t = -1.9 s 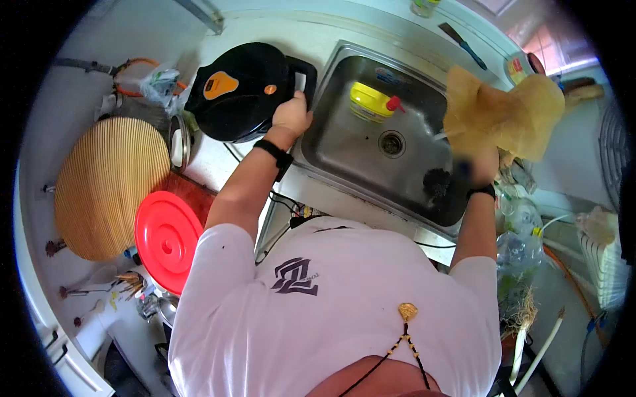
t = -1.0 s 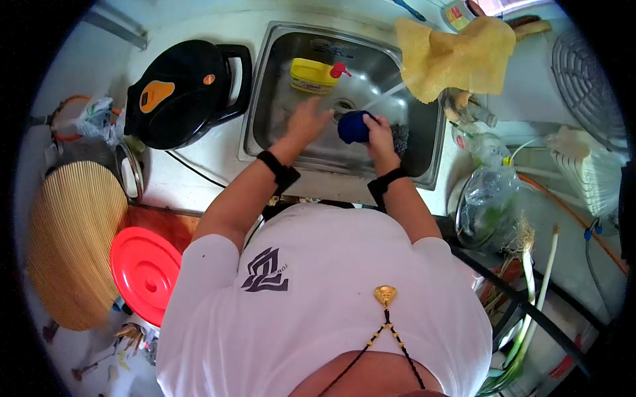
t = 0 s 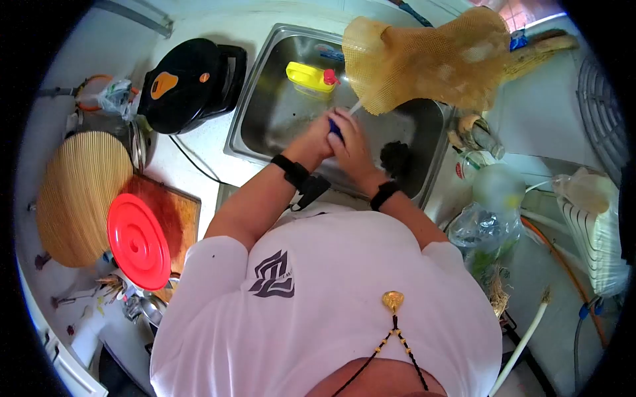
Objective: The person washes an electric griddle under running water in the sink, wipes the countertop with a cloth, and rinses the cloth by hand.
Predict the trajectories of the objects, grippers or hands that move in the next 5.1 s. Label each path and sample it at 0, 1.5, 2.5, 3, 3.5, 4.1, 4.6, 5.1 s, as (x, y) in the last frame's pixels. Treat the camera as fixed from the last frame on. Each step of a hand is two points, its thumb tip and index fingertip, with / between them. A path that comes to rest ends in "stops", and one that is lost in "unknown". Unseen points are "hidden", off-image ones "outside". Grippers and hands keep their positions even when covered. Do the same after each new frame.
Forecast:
blue cloth: (335, 127) (344, 147) (349, 134) (338, 116) (351, 139) (362, 135) (345, 139) (338, 136)
left hand: (333, 108)/(348, 113) (330, 142)/(328, 128) (303, 98)/(300, 96) (328, 90)/(340, 91) (333, 138)/(332, 120) (328, 116)/(333, 131) (328, 111)/(352, 119) (339, 116)/(356, 120)
right hand: (334, 136)/(336, 121) (370, 141)/(366, 137) (412, 150)/(414, 150) (373, 144)/(385, 129) (368, 133)/(366, 129) (363, 123)/(365, 117) (356, 114)/(344, 120) (333, 156)/(335, 139)

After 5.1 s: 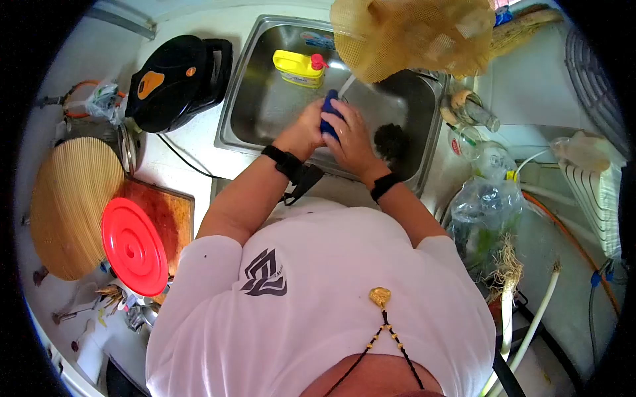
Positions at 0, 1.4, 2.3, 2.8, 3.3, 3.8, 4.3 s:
blue cloth: (330, 115) (340, 111) (321, 106) (342, 105) (334, 115) (331, 117) (339, 111)
left hand: (328, 96)/(347, 99) (335, 95)/(334, 98) (296, 84)/(316, 83) (310, 94)/(313, 93) (326, 94)/(338, 100) (324, 91)/(341, 94) (332, 87)/(346, 94)
right hand: (326, 134)/(327, 116) (372, 90)/(366, 99) (342, 122)/(352, 110) (377, 99)/(371, 96) (346, 93)/(352, 96) (330, 127)/(335, 107) (343, 90)/(344, 94)

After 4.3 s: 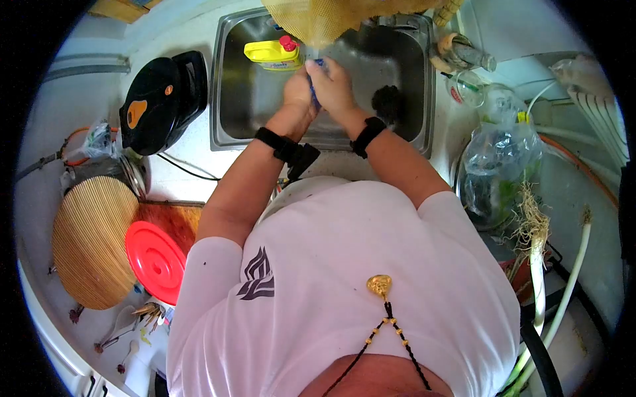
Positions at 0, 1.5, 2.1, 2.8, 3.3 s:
blue cloth: (315, 84) (320, 85) (356, 91) (364, 92) (336, 92)
left hand: (303, 63)/(319, 66) (288, 72)/(287, 68) (252, 55)/(300, 45) (317, 57)/(328, 68) (324, 88)/(321, 84)
right hand: (309, 62)/(314, 66) (344, 71)/(346, 74) (360, 64)/(361, 69) (367, 68)/(368, 73) (347, 70)/(347, 71)

